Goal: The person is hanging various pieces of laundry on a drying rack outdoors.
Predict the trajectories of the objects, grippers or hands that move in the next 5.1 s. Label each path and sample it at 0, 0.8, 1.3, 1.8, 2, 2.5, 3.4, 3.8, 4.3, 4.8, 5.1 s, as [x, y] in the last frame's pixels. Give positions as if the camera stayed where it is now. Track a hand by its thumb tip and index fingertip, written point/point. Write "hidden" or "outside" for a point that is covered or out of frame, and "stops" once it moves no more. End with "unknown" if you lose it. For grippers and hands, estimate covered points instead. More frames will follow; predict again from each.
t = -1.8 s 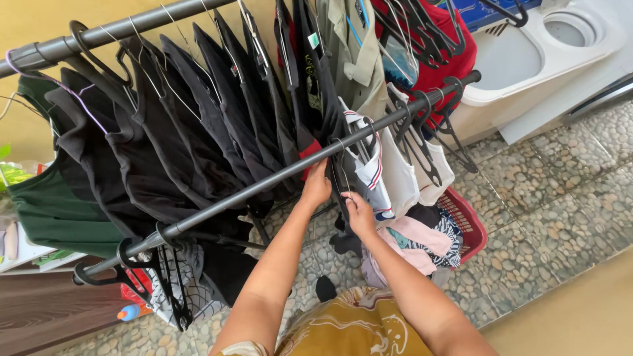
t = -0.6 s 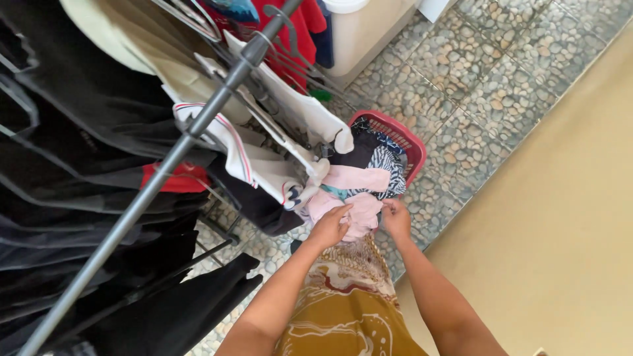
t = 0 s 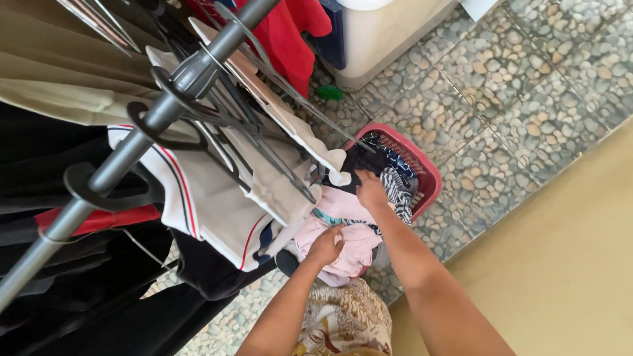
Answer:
black T-shirt with white print: [360, 164] [381, 185] [395, 212] [396, 261] [375, 249] [268, 334] outside outside [179, 346] [190, 321] [195, 327]
pale pink garment: [344, 235] [350, 238] [335, 234] [327, 240] stops
left hand: [343, 242]/[342, 223] [351, 229]/[345, 205] [360, 225]/[355, 200] [341, 231]/[336, 233] [238, 317]/[231, 309] outside outside outside outside outside outside
right hand: [357, 186]/[358, 172] [411, 210]/[412, 205] [443, 232]/[446, 222] [424, 335]/[409, 323] [441, 320]/[423, 274] outside outside outside outside outside outside

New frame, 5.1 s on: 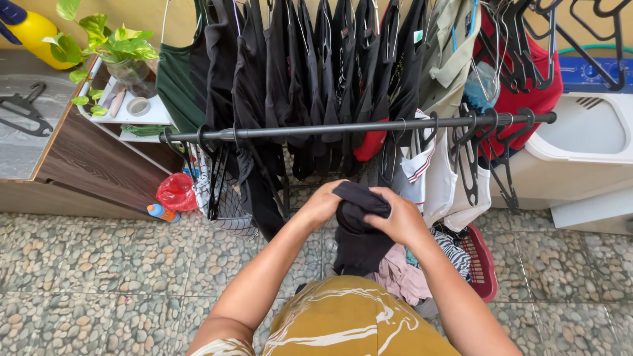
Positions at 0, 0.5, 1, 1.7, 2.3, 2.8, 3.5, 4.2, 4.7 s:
black T-shirt with white print: [360, 227] [360, 224] [336, 222] [374, 199] [353, 213] [360, 231] [349, 218] [353, 217] [339, 217]
left hand: [348, 188]/[356, 191] [342, 197]/[356, 197] [349, 199]/[359, 204] [308, 202]/[309, 198] [359, 213]/[374, 194] [336, 190]/[343, 192] [344, 189]/[352, 185] [337, 190]/[363, 195] [337, 223]/[332, 201]
right hand: [368, 221]/[371, 188] [382, 199]/[368, 194] [356, 216]/[354, 199] [462, 188]/[454, 180] [368, 207]/[373, 182] [353, 214]/[361, 188] [353, 210]/[362, 187] [384, 189]/[388, 179] [395, 179]/[386, 181]

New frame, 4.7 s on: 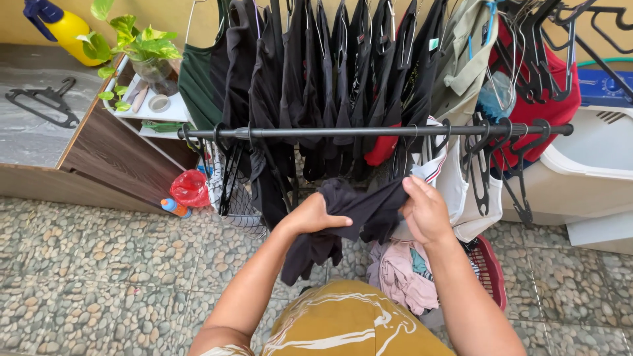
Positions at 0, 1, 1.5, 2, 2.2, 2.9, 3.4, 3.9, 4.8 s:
black T-shirt with white print: [348, 218] [352, 216] [349, 214] [342, 218] [348, 214] [360, 215] [338, 206] [350, 220] [348, 200]
left hand: [347, 223]/[342, 202] [329, 203]/[347, 199] [282, 174]/[304, 169] [312, 173]/[349, 178] [324, 189]/[333, 181] [314, 187]/[334, 187] [325, 180]/[346, 180] [337, 218]/[361, 216] [251, 166]/[272, 168]
right hand: [406, 182]/[398, 184] [369, 202]/[366, 191] [392, 217]/[400, 223] [357, 213]/[365, 196] [386, 191]/[371, 185] [410, 201]/[417, 199] [366, 218]/[361, 225] [356, 209]/[352, 199] [481, 182]/[497, 170]

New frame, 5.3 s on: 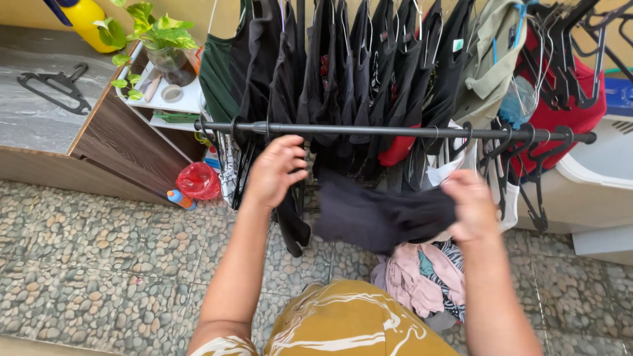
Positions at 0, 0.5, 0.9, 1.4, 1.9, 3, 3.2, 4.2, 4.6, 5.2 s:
black T-shirt with white print: [381, 216] [415, 204] [365, 226] [368, 206] [367, 210] [439, 220] [451, 203] [478, 166] [483, 176] [468, 179]
thin wire hanger: hidden hidden hidden hidden hidden hidden hidden [564, 35] [572, 41] [613, 89]
left hand: [291, 149]/[296, 138] [357, 257]/[364, 216] [355, 175]/[374, 181] [360, 208]/[339, 195] [326, 177]/[331, 166] [450, 188]/[447, 184] [470, 165]/[459, 173] [489, 116]/[479, 126] [486, 113]/[478, 126] [484, 132]/[475, 139]
right hand: [446, 184]/[451, 175] [477, 110]/[491, 102] [405, 188]/[405, 181] [407, 184]/[405, 177] [428, 207]/[421, 186] [492, 228]/[486, 221] [502, 210]/[494, 203] [563, 69]/[570, 59] [571, 79]/[576, 71] [595, 146]/[614, 127]

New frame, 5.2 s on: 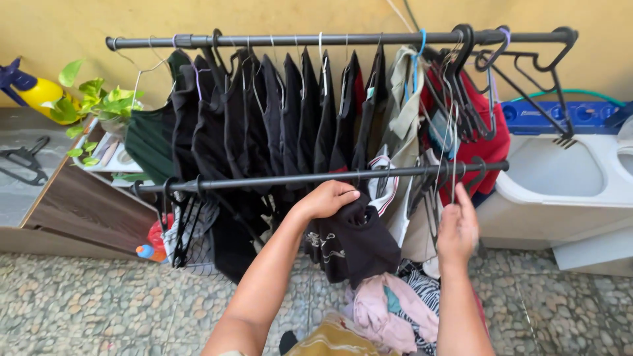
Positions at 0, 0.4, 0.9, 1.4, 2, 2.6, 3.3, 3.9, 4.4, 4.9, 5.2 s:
black T-shirt with white print: [351, 242] [309, 255] [254, 274] [263, 275] [265, 269] [253, 263] [307, 285] [315, 250] [309, 231] [318, 231] [326, 222]
thin wire hanger: [450, 153] [389, 188] [290, 236] [262, 259] [259, 225] [260, 229] [307, 244] [334, 205] [321, 200] [323, 200] [326, 192]
left hand: [358, 196]/[356, 202] [318, 219]/[317, 227] [220, 207]/[227, 212] [218, 238]/[229, 235] [190, 210]/[193, 205] [206, 207]/[210, 204] [299, 201]/[305, 194] [311, 190]/[306, 183] [309, 195]/[306, 183] [315, 216]/[319, 203] [341, 232]/[348, 221]
right hand: [446, 206]/[461, 186] [423, 205]/[403, 215] [309, 242]/[311, 248] [265, 264]/[273, 266] [318, 291]/[321, 259] [298, 281]/[301, 264] [313, 309]/[309, 302] [318, 268]/[316, 263] [316, 228]/[318, 229] [319, 245]/[328, 233] [347, 265]/[351, 256]

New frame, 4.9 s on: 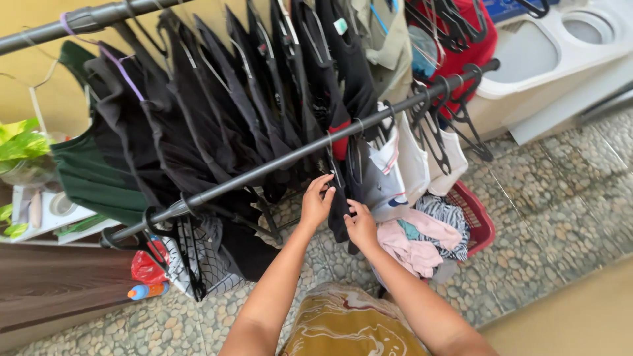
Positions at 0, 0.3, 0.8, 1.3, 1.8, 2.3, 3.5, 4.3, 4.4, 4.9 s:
black T-shirt with white print: [338, 203] [340, 190] stops
pale pink garment: [413, 245] [413, 245] [413, 245] [425, 236] [428, 233] [457, 233] [499, 230] [402, 310] [389, 307] [360, 288]
left hand: [335, 190]/[333, 175] [372, 196]/[374, 183] [438, 223]/[441, 212] [431, 232]/[427, 228] [411, 229]/[405, 219] [429, 251]/[428, 244] [487, 194]/[503, 147] [360, 259]/[384, 238] [365, 258]/[373, 235] [311, 256]/[313, 237]
right hand: [346, 216]/[350, 201] [387, 226]/[388, 215] [470, 246]/[471, 240] [446, 228]/[446, 221] [462, 208]/[459, 202] [522, 214]/[513, 205] [533, 252]/[535, 233] [425, 275]/[403, 274] [394, 283]/[382, 283] [378, 270]/[370, 272]

